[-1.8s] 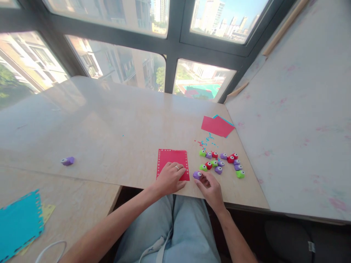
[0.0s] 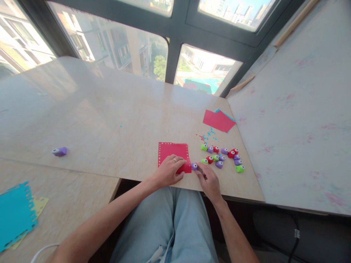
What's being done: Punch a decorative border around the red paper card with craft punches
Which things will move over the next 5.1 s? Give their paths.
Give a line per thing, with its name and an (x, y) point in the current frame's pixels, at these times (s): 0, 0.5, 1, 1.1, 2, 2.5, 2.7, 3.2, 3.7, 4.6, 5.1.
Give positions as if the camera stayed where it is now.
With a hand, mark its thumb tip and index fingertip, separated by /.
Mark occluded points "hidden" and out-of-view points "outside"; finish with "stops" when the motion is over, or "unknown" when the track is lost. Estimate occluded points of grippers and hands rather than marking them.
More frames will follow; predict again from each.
right hand: (198, 170)/(195, 163) (199, 170)/(195, 163) (196, 171)/(193, 163) (196, 170)/(193, 163) (194, 171)/(192, 163) (194, 174)/(191, 166) (194, 173)/(192, 166) (194, 171)/(192, 165) (194, 172)/(192, 166) (197, 169)/(197, 163) (193, 166)/(198, 173)

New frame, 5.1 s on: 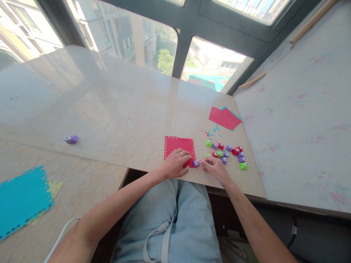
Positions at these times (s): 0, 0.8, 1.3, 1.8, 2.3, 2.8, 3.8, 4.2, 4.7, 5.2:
red paper card with punched border: (179, 151) (180, 151) (180, 151) (179, 151) (180, 151) (180, 151) (176, 147) (177, 147) (172, 151) (179, 149)
purple craft punch: (196, 164) (196, 163) (196, 163) (196, 163) (199, 163) (210, 159) (212, 156) stops
left hand: (189, 166)/(192, 161) (189, 166)/(192, 160) (189, 166)/(192, 160) (188, 166)/(192, 161) (188, 167)/(191, 161) (188, 166)/(193, 159) (185, 156)/(186, 150) (181, 147)/(181, 138) (164, 142)/(159, 136) (168, 145)/(164, 148)
right hand: (199, 160)/(203, 167) (196, 160)/(202, 167) (196, 160)/(204, 167) (198, 158)/(205, 165) (198, 165)/(197, 161) (209, 160)/(209, 155) (215, 157)/(213, 153) (215, 157)/(212, 155) stops

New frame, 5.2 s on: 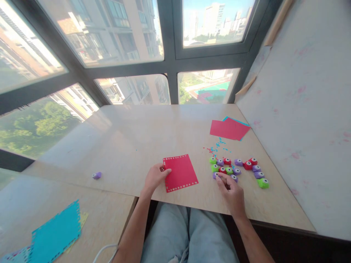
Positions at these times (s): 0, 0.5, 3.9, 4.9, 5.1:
purple craft punch: (216, 176) (216, 176) (226, 189) hidden hidden
left hand: (170, 169)/(167, 172) (169, 166)/(165, 173) (161, 180)/(162, 179) (231, 180)/(222, 156) (233, 180)/(226, 159)
right hand: (218, 177)/(217, 175) (218, 178)/(217, 175) outside (245, 167)/(252, 158) (244, 165)/(249, 156)

